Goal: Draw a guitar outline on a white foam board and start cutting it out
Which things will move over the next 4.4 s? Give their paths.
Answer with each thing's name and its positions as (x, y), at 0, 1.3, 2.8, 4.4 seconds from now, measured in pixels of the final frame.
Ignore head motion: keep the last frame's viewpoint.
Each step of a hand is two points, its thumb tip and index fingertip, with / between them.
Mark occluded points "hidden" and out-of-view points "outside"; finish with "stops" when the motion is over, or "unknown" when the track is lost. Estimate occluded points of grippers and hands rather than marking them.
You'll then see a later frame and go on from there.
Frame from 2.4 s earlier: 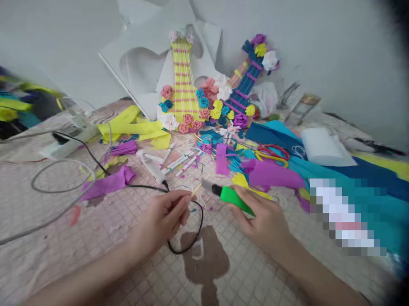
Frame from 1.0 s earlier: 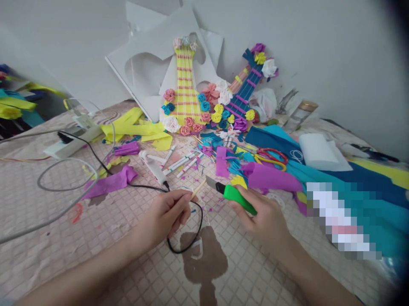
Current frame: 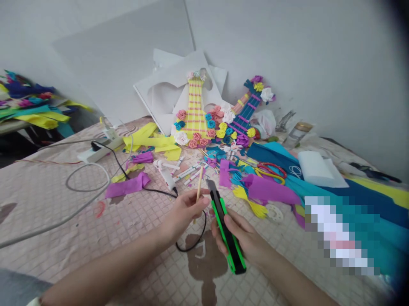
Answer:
thin wooden stick: (199, 184) (201, 180) (213, 201) (132, 166)
green utility knife: (227, 231) (260, 219) (264, 235) (264, 235)
left hand: (208, 198)/(209, 196) (215, 193)/(211, 191) (210, 214)/(213, 223) (135, 177)/(134, 172)
right hand: (225, 215)/(214, 218) (268, 235)/(252, 203) (230, 181)/(230, 196) (229, 199)/(229, 197)

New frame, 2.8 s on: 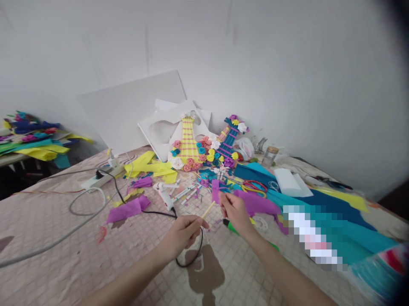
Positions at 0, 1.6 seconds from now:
thin wooden stick: (208, 210) (138, 189)
left hand: (206, 219)/(209, 230) (140, 198)/(138, 194)
right hand: (219, 194)/(221, 207) (221, 210)/(221, 209)

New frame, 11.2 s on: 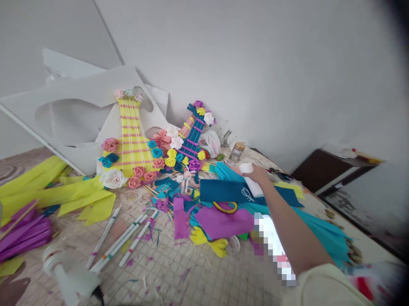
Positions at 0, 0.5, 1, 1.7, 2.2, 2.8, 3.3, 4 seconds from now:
white paper roll: (252, 179) (250, 198) (245, 250) (183, 231) (169, 261) (195, 202) (217, 179) hidden
dark blue crepe paper sheet: (246, 193) (246, 193) (246, 193) (246, 193) (246, 193) (279, 148) (276, 165) (265, 223)

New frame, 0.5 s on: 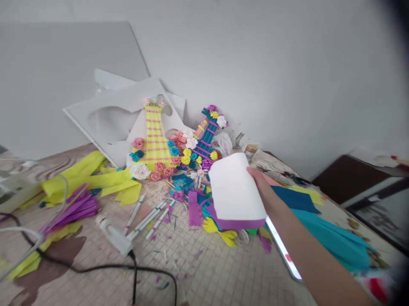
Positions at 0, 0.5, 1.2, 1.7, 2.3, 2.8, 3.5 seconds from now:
white paper roll: (260, 195) (251, 232) (199, 214) (188, 234) (209, 192) (229, 177) hidden
dark blue crepe paper sheet: (288, 197) (288, 197) (288, 197) (288, 197) (311, 154) (333, 173) hidden

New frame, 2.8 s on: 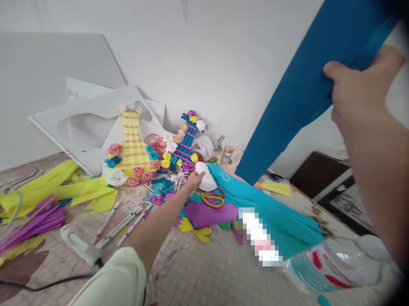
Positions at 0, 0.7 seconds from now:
left hand: (204, 166)/(204, 165) (183, 269)/(201, 249)

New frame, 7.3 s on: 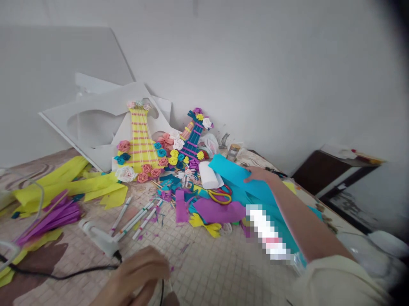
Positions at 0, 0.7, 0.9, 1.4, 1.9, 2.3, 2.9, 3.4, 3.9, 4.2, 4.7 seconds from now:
turquoise crepe paper sheet: (256, 191) (258, 189) (256, 188) (257, 190) (258, 190) (258, 189) (279, 161) (313, 83) (253, 194) (188, 286) (175, 280)
smartphone with lit screen: (267, 233) (269, 231) (270, 232) (262, 249) (255, 248) stops
left hand: (170, 267)/(187, 269) (264, 237)/(280, 235) (264, 236)/(281, 236) (250, 250)/(272, 243) (228, 196)/(227, 190) (225, 197)/(228, 189) (225, 194)/(226, 186) (244, 154)/(248, 153) (191, 161)/(200, 149) (121, 263)/(127, 257) (108, 244)/(97, 262)
right hand: (244, 181)/(244, 176) (248, 172)/(253, 172) (249, 171)/(253, 172) (257, 168)/(260, 168) (258, 168)/(260, 168) (259, 168)/(262, 169) (299, 133)/(301, 134) (359, 51)/(339, 45) (286, 97)/(266, 107) (214, 185)/(210, 181) (213, 208)/(216, 196)

